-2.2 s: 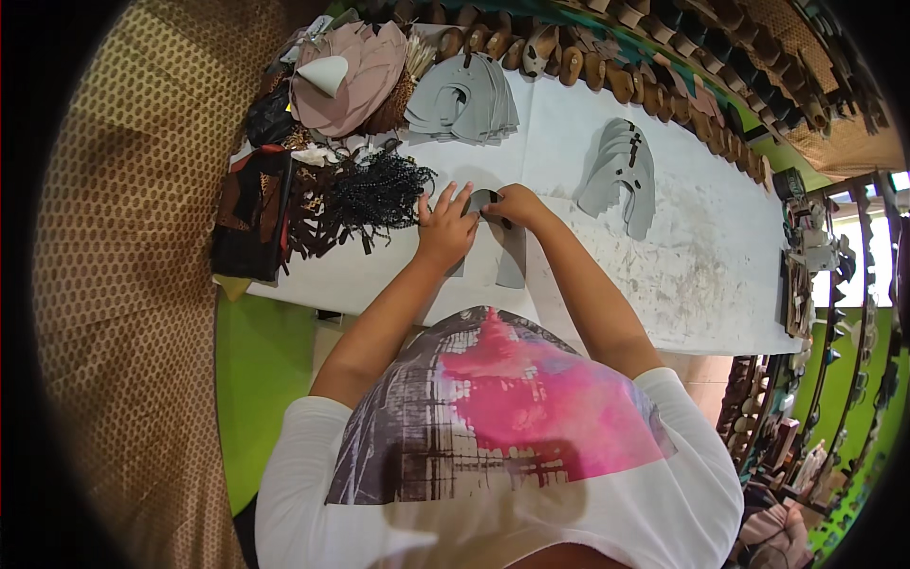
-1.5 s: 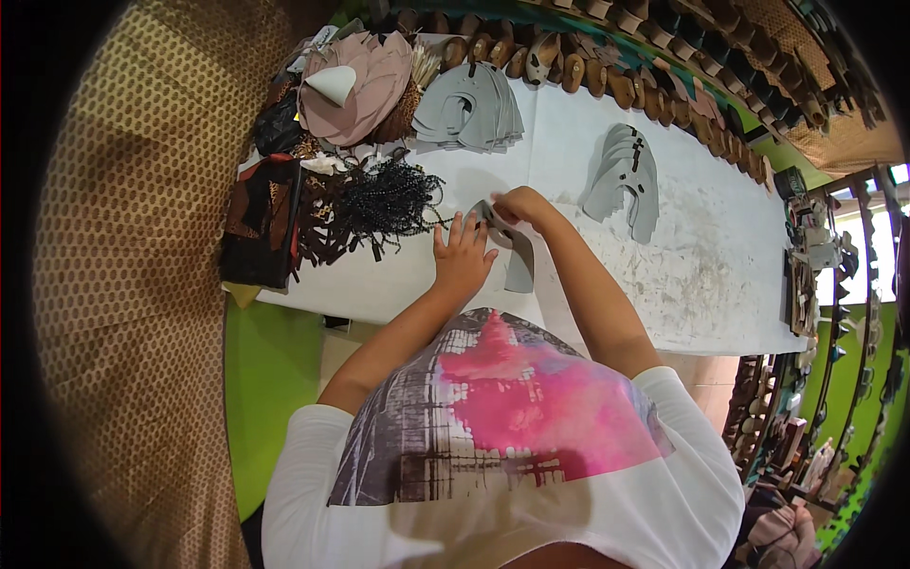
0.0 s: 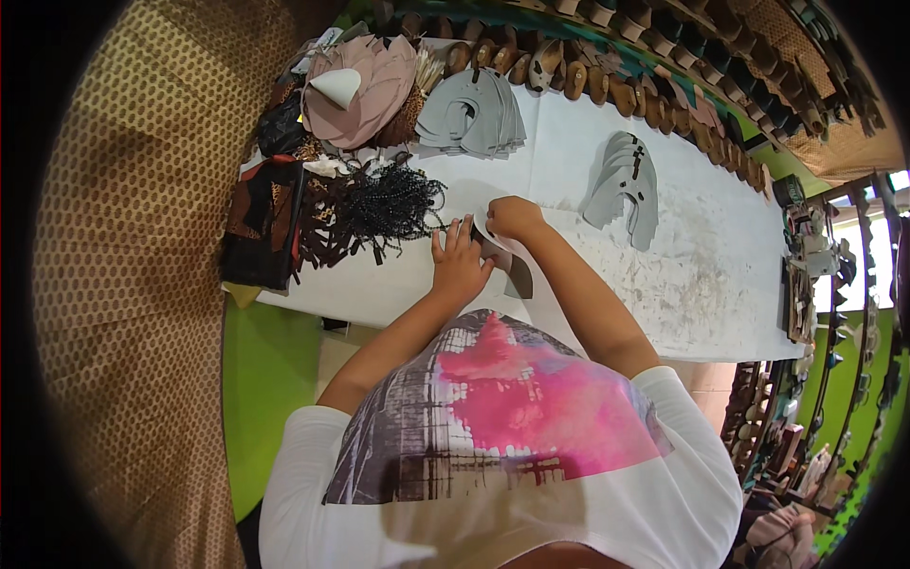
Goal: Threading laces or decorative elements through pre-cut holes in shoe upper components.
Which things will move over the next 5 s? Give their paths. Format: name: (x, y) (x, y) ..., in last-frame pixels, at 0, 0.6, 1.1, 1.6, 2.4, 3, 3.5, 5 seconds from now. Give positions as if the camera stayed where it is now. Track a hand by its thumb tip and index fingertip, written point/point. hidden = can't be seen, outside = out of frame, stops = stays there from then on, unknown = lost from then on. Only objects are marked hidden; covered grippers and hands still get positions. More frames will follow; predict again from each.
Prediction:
grey U-shaped shoe upper: (495, 248) (496, 226) (500, 219) (494, 217) (502, 222) (502, 220) (501, 223) (633, 189)
short dark brown strip: (479, 233) (482, 230) (485, 227) (485, 226) (485, 224) (485, 223) (621, 193) (621, 193)
right hand: (493, 227)/(494, 220) (500, 218)/(503, 213) (489, 198)/(509, 218) (497, 218)/(509, 201) (518, 251)/(522, 235) (517, 250)/(516, 232) (527, 259)/(539, 238) (615, 221)/(625, 200)

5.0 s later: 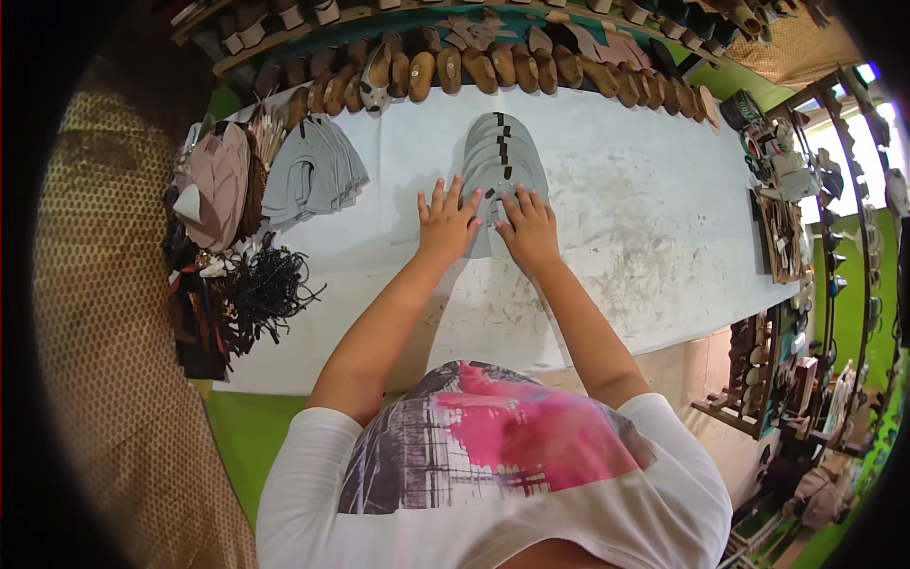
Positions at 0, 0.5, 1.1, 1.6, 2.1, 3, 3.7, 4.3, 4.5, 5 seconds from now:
grey U-shaped shoe upper: hidden (302, 150) (302, 150) (302, 148) (298, 150) (292, 167) (341, 299) (350, 286) stops
left hand: (476, 221)/(479, 189) (357, 218)/(347, 195) (289, 203)/(289, 203) (290, 201)/(291, 199) (290, 202)/(291, 200) (288, 210)/(288, 208) (357, 353)/(355, 348) (370, 305)/(352, 276) (370, 306)/(355, 276) (378, 308)/(360, 277)
right hand: (501, 222)/(507, 193) (414, 225)/(411, 200) (349, 205)/(346, 201) (356, 198)/(355, 195) (347, 200)/(347, 198) (335, 193)/(350, 191) (407, 340)/(409, 327) (366, 308)/(369, 272) (357, 294)/(366, 258) (366, 296)/(371, 262)

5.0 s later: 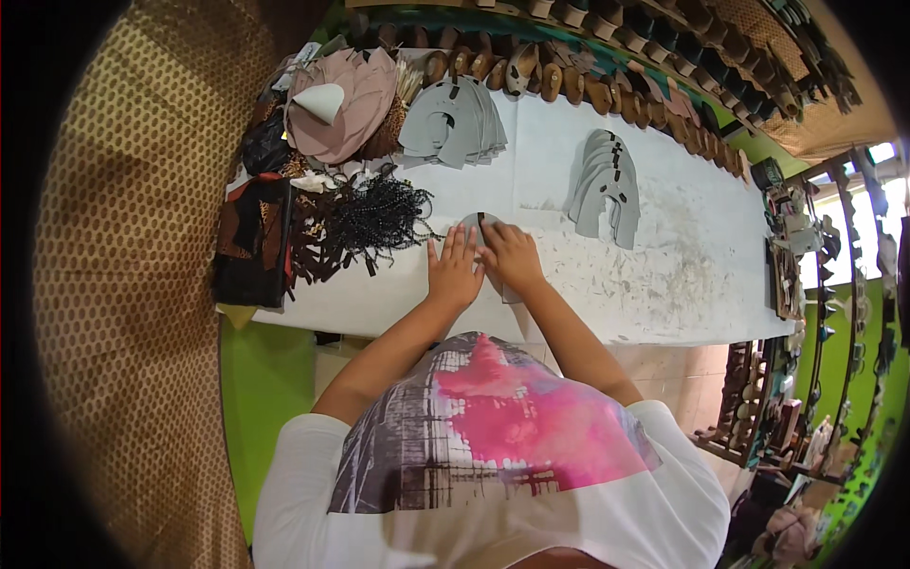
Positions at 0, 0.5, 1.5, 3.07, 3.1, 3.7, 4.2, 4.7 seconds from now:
grey U-shaped shoe upper: (478, 228) (482, 230) (482, 234) (486, 233) (486, 232) (487, 232) (493, 233) (501, 243)
left hand: (481, 266)/(472, 232) (478, 275)/(470, 240) (336, 272)/(335, 264) (468, 250)/(470, 233) (469, 245)/(470, 226) (476, 238)/(466, 222) (482, 239)/(468, 226) (495, 245)/(482, 241)
right hand: (479, 249)/(487, 221) (482, 273)/(495, 242) (368, 268)/(364, 259) (504, 246)/(507, 244) (502, 245)/(505, 243) (497, 243)/(499, 240) (488, 259)/(494, 244) (496, 269)/(502, 255)

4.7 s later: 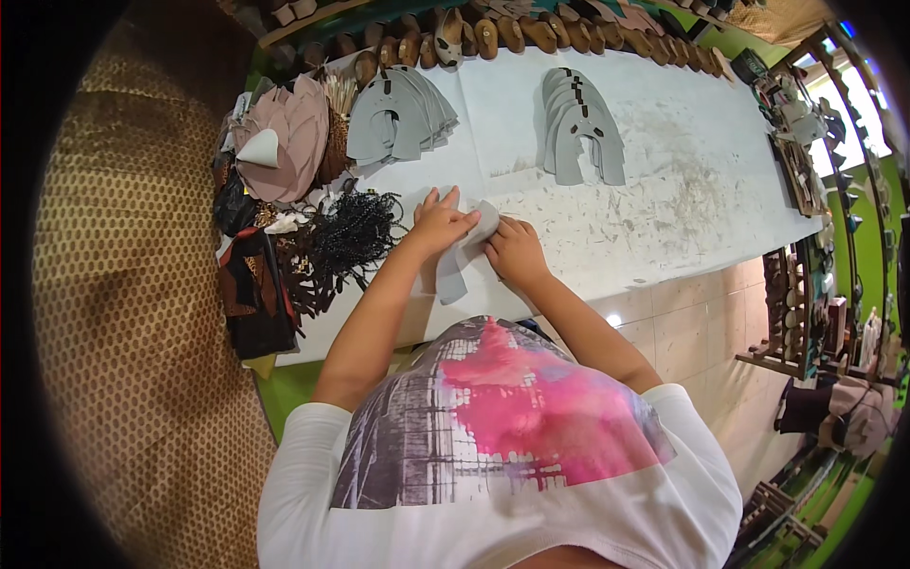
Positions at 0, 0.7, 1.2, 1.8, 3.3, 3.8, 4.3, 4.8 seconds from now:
grey U-shaped shoe upper: (482, 219) (478, 219) (472, 216) (470, 213) (465, 209) stops
left hand: (478, 222)/(467, 221) (469, 216)/(466, 214) (459, 211)/(456, 214) (465, 207)/(454, 211) (472, 241)/(471, 215) (478, 243)/(473, 214) (378, 269)/(372, 255) (311, 276)/(308, 266)
right hand: (486, 246)/(488, 230) (488, 248)/(490, 229) (488, 247)/(488, 225) (486, 246)/(485, 225) (490, 244)/(490, 218) (490, 242)/(485, 219) (432, 251)/(426, 237) (383, 263)/(373, 251)

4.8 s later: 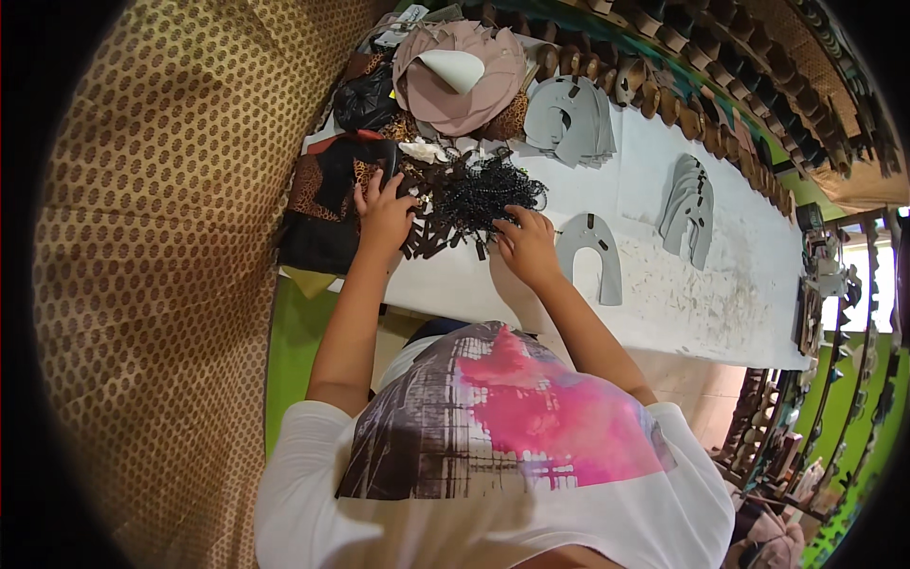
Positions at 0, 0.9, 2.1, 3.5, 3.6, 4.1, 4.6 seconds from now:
grey U-shaped shoe upper: (589, 235) (589, 235) (578, 233) (572, 231) (571, 232) (575, 243) (567, 242)
short dark brown strip: (415, 211) (535, 215) (566, 240) stops
left hand: (410, 214)/(413, 203) (522, 221)/(521, 207) (560, 247)/(554, 242) (562, 250)/(568, 241) (562, 252)/(568, 240) (564, 273)/(563, 242) (568, 277)/(564, 240)
right hand: (502, 240)/(498, 224) (545, 222)/(533, 225) (589, 242)/(583, 241) (569, 239)/(575, 236) (569, 238)/(574, 236) (574, 220)/(573, 233) (573, 236)/(569, 236)

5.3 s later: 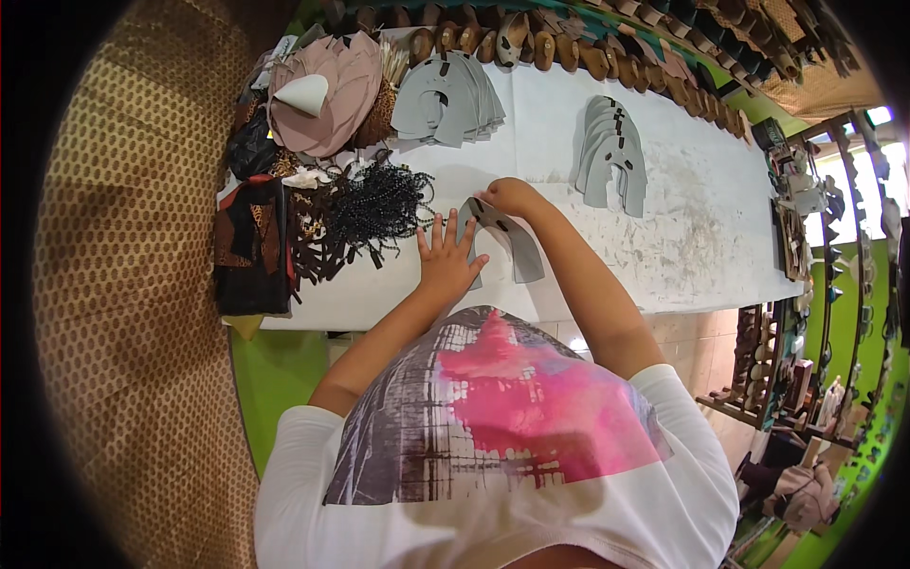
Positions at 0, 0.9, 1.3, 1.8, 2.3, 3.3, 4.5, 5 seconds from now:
grey U-shaped shoe upper: (485, 215) (488, 212) (487, 212) (486, 212) (487, 211) (487, 211) (617, 158) (617, 158)
short dark brown strip: (502, 225) (506, 220) (506, 221) (504, 219) (501, 216) (628, 168) stops
short dark brown strip: hidden (472, 220) (471, 222) (471, 223) (474, 219) (606, 159) stops
right hand: (477, 200)/(490, 204) (514, 217)/(517, 210) (514, 235)/(514, 224) (509, 238)/(510, 222) (497, 243)/(502, 219) (520, 232)/(523, 221) (604, 197)/(617, 178) (486, 161)/(484, 136)

